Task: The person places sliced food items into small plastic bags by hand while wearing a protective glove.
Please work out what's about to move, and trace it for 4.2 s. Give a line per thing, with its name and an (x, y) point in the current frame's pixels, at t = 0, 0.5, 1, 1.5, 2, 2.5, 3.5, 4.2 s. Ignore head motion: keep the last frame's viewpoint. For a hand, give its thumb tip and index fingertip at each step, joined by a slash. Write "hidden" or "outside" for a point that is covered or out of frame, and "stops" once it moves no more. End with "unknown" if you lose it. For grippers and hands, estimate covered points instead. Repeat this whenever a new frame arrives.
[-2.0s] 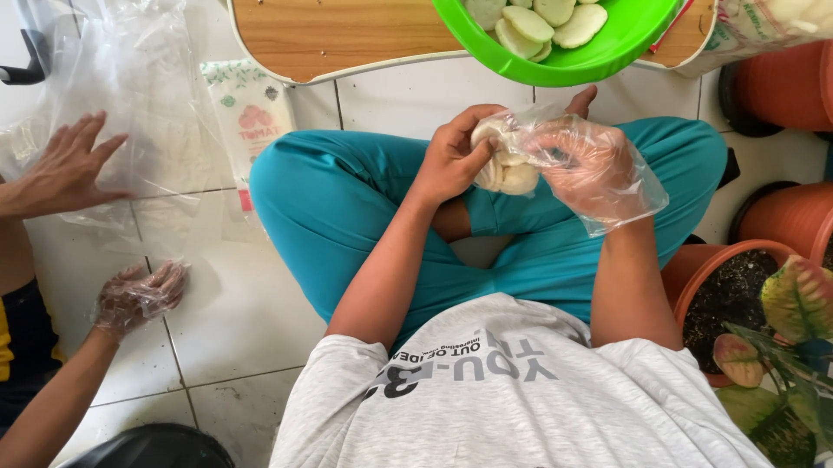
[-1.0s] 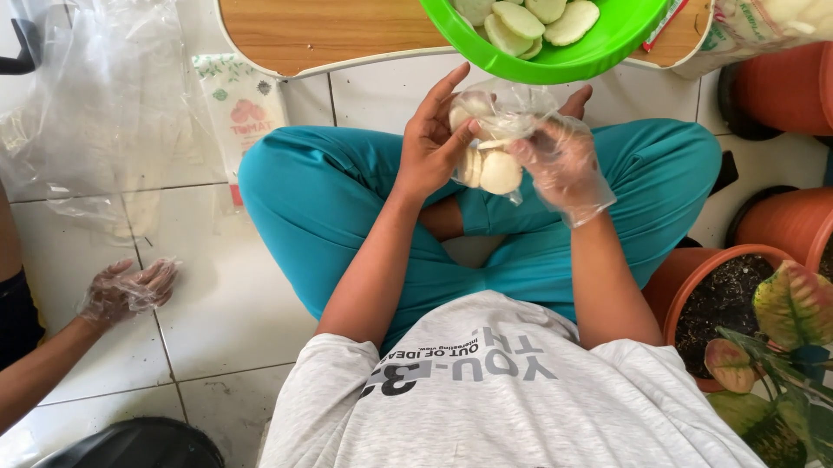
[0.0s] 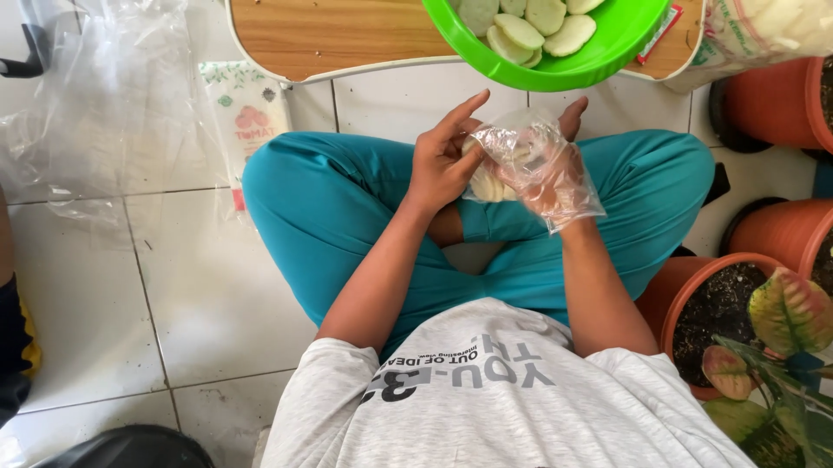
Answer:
small clear plastic bag of slices: (498, 162) (492, 154) (501, 139) (489, 137) (498, 155) (508, 158) (537, 135) (529, 147)
left hand: (482, 147)/(480, 93) (493, 157)/(498, 134) (470, 129)/(478, 96) (453, 133)/(475, 80) (477, 146)/(511, 119) (494, 194)/(520, 130) (483, 142)/(489, 102) (483, 138)/(481, 101)
right hand: (490, 163)/(565, 98) (486, 160)/(508, 119) (501, 145)/(533, 121) (516, 147)/(528, 141) (531, 155)/(537, 126) (555, 143)/(564, 133) (619, 173)/(652, 163) (599, 178)/(632, 175)

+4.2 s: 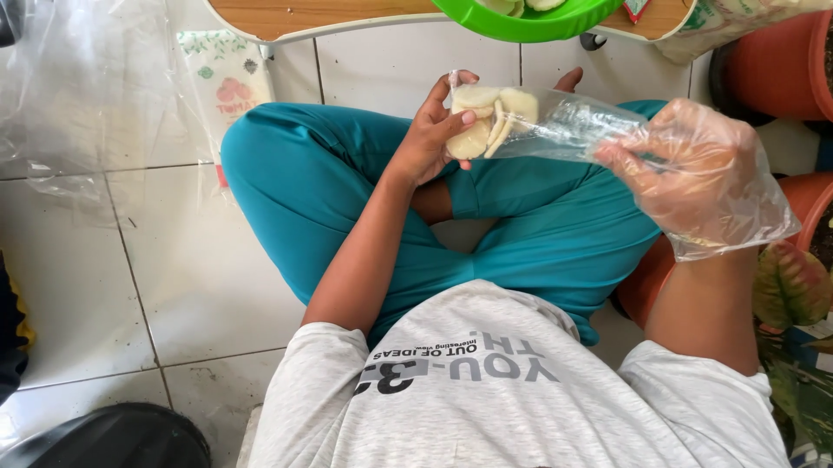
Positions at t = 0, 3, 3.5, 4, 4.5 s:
small clear plastic bag of slices: (521, 124) (487, 100) (479, 97) (504, 128) (494, 118)
pale food slice: hidden hidden hidden (628, 128) (598, 127)
left hand: (473, 115)/(471, 76) (443, 113)/(459, 55) (438, 106)/(455, 65) (473, 136)/(480, 80) (471, 127)/(472, 81)

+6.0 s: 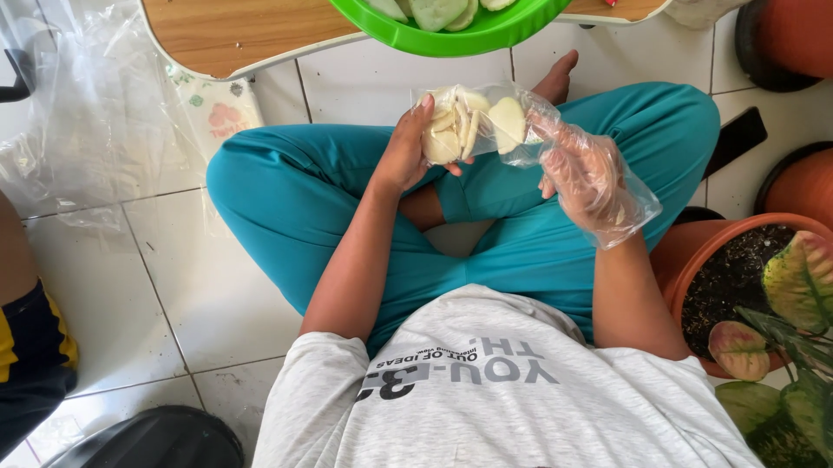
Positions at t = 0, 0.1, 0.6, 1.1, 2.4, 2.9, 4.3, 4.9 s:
pale food slice: (508, 124) (509, 123) (515, 136) (511, 123) (523, 98) (518, 102) (496, 115) (482, 119)
left hand: (428, 97)/(459, 102) (429, 97)/(459, 101) (433, 102)/(462, 115) (430, 99)/(458, 120) (460, 134)/(460, 105) (458, 124)/(457, 101) (437, 109)/(462, 109) (428, 104)/(458, 107)
right hand: (545, 151)/(527, 122) (523, 164)/(529, 115) (519, 155)/(523, 128) (531, 149)/(520, 116) (534, 120)/(549, 101) (530, 115)/(547, 94) (508, 129)/(519, 117) (504, 143)/(513, 117)

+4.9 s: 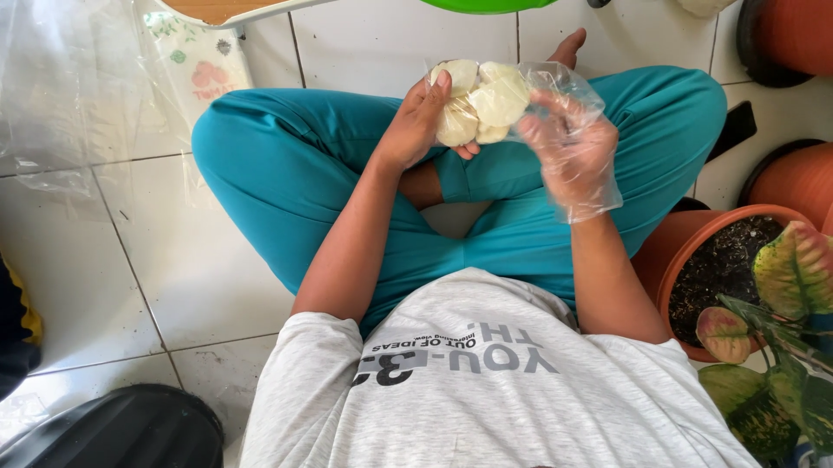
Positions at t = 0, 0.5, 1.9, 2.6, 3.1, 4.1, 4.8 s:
small clear plastic bag of slices: (484, 101) (486, 102) (478, 90) (494, 118) (483, 99) (498, 101) (501, 120)
left hand: (445, 77)/(473, 83) (479, 120)/(482, 95) (450, 94)/(469, 76) (490, 172)/(485, 67) (472, 148)/(475, 85) (466, 151)/(488, 90) (464, 151)/(491, 98)
right hand: (524, 124)/(535, 97) (515, 116)/(536, 96) (516, 125)/(518, 127) (492, 84)/(511, 66) (489, 48)/(512, 34) (528, 102)/(538, 24) (533, 130)/(539, 118)

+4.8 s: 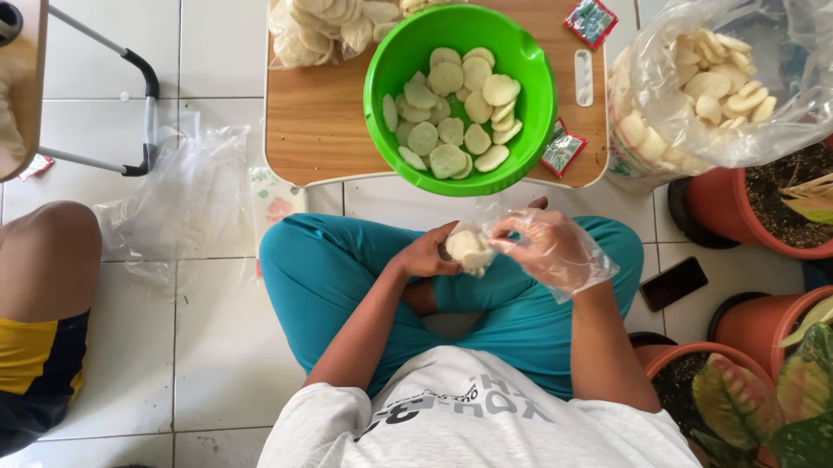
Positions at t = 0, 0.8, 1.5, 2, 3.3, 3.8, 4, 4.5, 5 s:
small clear plastic bag of slices: (476, 242) (467, 232) (461, 218) (460, 214) (465, 221) (462, 230) (460, 228) (452, 226) (450, 228)
pale food slice: hidden hidden hidden hidden (482, 207) (457, 225) (454, 225) (445, 224) (442, 230)
left hand: (456, 266)/(474, 232) (453, 252)/(452, 216) (445, 247)/(447, 210) (440, 241)/(443, 206) (442, 250)/(451, 215) (442, 256)/(451, 221) (445, 256)/(450, 217) (447, 255)/(447, 211) (442, 258)/(445, 199)
right hand: (489, 243)/(492, 236) (488, 248)/(498, 234) (456, 153)/(450, 134) (462, 133)/(466, 137) (501, 225)/(489, 212) (475, 240)/(472, 220) (474, 227)/(472, 209) (467, 225)/(467, 214) (463, 228)/(467, 219)

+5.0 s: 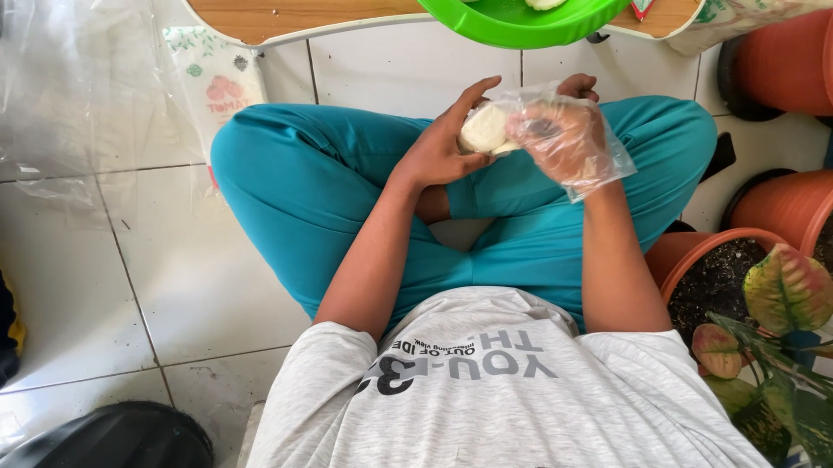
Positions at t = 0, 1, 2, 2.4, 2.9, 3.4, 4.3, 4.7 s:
small clear plastic bag of slices: (497, 125) (497, 120) (488, 120) (489, 116) (502, 125) (492, 130) (499, 124) (483, 113)
left hand: (481, 166)/(496, 80) (475, 108)/(484, 100) (493, 141)/(482, 86) (481, 131)/(476, 85) (492, 142)/(490, 91) (497, 155)/(483, 74) (448, 93)/(480, 91) (420, 92)/(451, 82)
right hand: (517, 124)/(524, 111) (526, 123)/(532, 112) (508, 123)/(513, 113) (520, 126)/(511, 110) (490, 121)/(553, 98) (513, 121)/(514, 109) (560, 146)/(567, 132) (656, 5)/(678, 7)

